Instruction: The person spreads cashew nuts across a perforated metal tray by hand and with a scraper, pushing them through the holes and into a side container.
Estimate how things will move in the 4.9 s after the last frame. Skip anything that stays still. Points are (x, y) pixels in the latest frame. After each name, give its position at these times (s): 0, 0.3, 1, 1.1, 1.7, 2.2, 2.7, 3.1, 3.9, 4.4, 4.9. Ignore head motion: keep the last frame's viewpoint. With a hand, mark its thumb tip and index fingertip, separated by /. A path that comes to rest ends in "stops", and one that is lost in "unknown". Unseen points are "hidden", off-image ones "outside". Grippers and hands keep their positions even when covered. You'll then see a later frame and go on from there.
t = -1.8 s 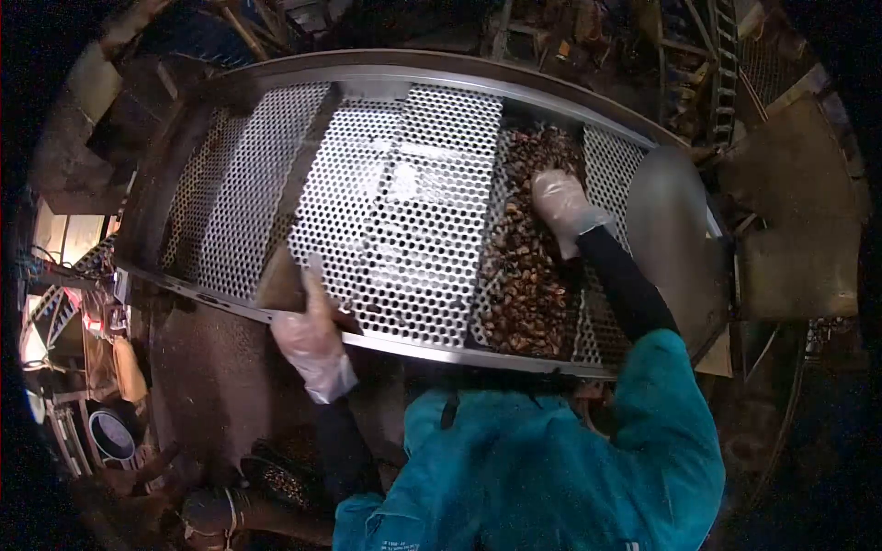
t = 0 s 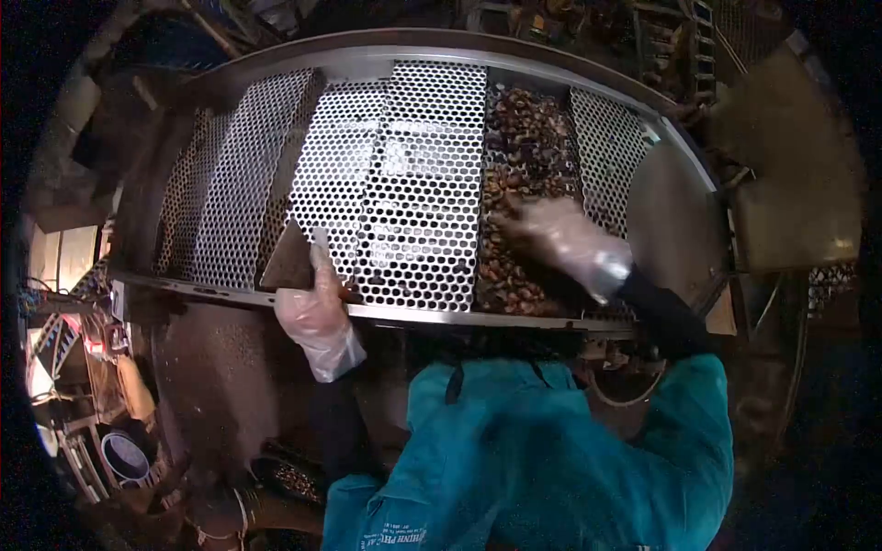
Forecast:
triangular metal scraper: (291, 262) (312, 263) (295, 260) (310, 265) (256, 262) (261, 253) (297, 267) (279, 265) (262, 270) (268, 269) (257, 275)
left hand: (302, 257)/(295, 245) (336, 253)/(320, 262) (335, 251)/(311, 245) (340, 258)/(313, 246) (300, 265)/(288, 240) (294, 246)/(300, 257) (324, 260)/(324, 269) (313, 266)/(295, 244) (308, 269)/(294, 255) (323, 266)/(303, 245) (304, 264)/(284, 247)
right hand: (523, 227)/(509, 210) (531, 204)/(527, 203) (539, 277)/(520, 245) (528, 267)/(513, 235) (537, 217)/(526, 221) (514, 256)/(507, 245) (627, 216)/(632, 215) (485, 214)/(483, 210) (523, 149)/(524, 121) (528, 193)/(527, 187) (628, 193)/(626, 183)

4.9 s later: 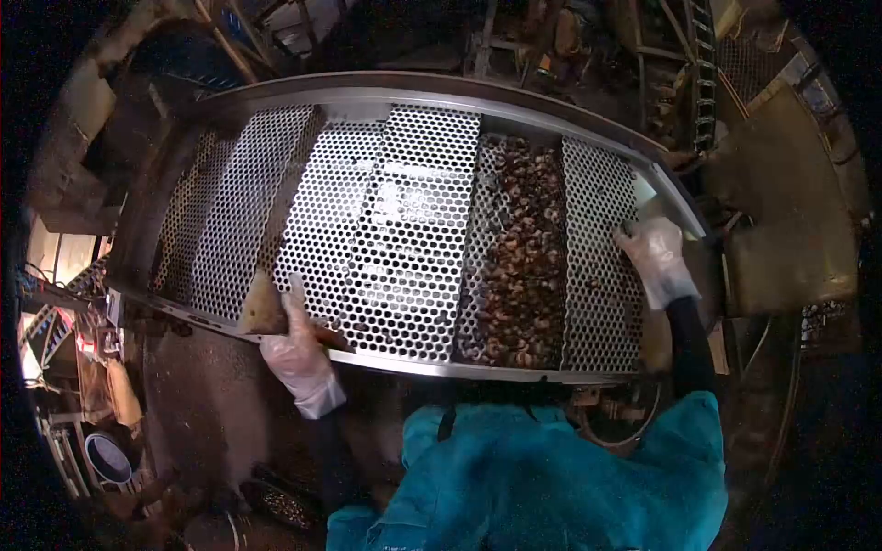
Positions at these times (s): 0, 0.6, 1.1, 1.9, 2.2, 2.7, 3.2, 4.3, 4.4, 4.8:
triangular metal scraper: (265, 309) (283, 309) (276, 304) (279, 305) (260, 299) (277, 303) (270, 299) (278, 303) (305, 314) (279, 309)
left hand: (311, 301)/(292, 283) (327, 301)/(317, 297) (325, 304)/(308, 290) (326, 301)/(300, 281) (313, 299)/(292, 286) (329, 299)/(311, 280) (301, 298)/(294, 274) (327, 301)/(306, 280) (329, 307)/(306, 288) (315, 307)/(299, 286)
right hand: (629, 239)/(627, 229) (500, 273)/(503, 227) (543, 227)/(533, 209) (520, 313)/(515, 307) (506, 302)/(491, 300) (642, 287)/(642, 256) (503, 299)/(498, 291) (518, 250)/(517, 243) (519, 266)/(517, 258) (609, 245)/(603, 241)

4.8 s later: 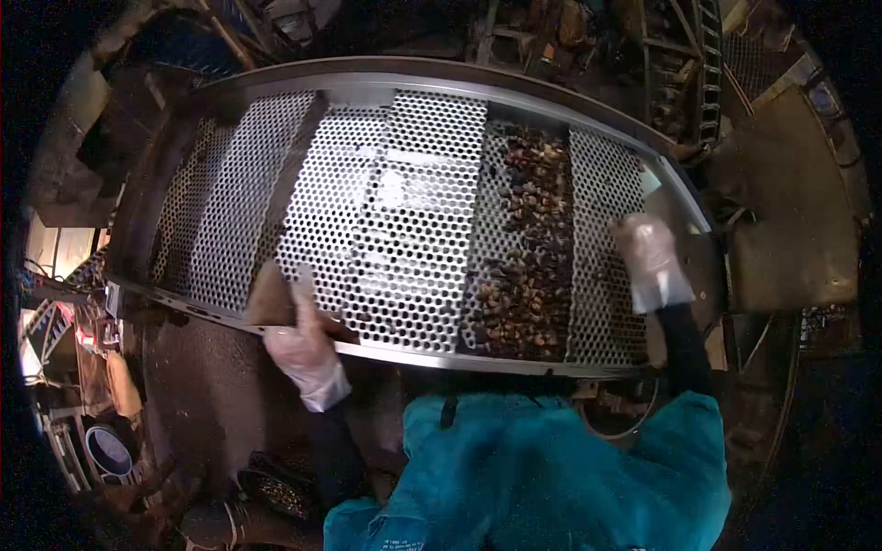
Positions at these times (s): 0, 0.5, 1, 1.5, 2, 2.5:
triangular metal scraper: (273, 299) (303, 303) (317, 314) (303, 308) (292, 310) (277, 292)
left hand: (310, 297)/(294, 275) (322, 292)/(306, 283) (332, 292)/(316, 283) (317, 289)/(306, 285) (321, 294)/(314, 288) (311, 300)/(298, 274)
right hand: (609, 239)/(603, 235) (509, 176)/(503, 162) (558, 216)/(553, 208) (536, 202)/(521, 190) (593, 248)/(599, 222) (544, 238)/(537, 230)

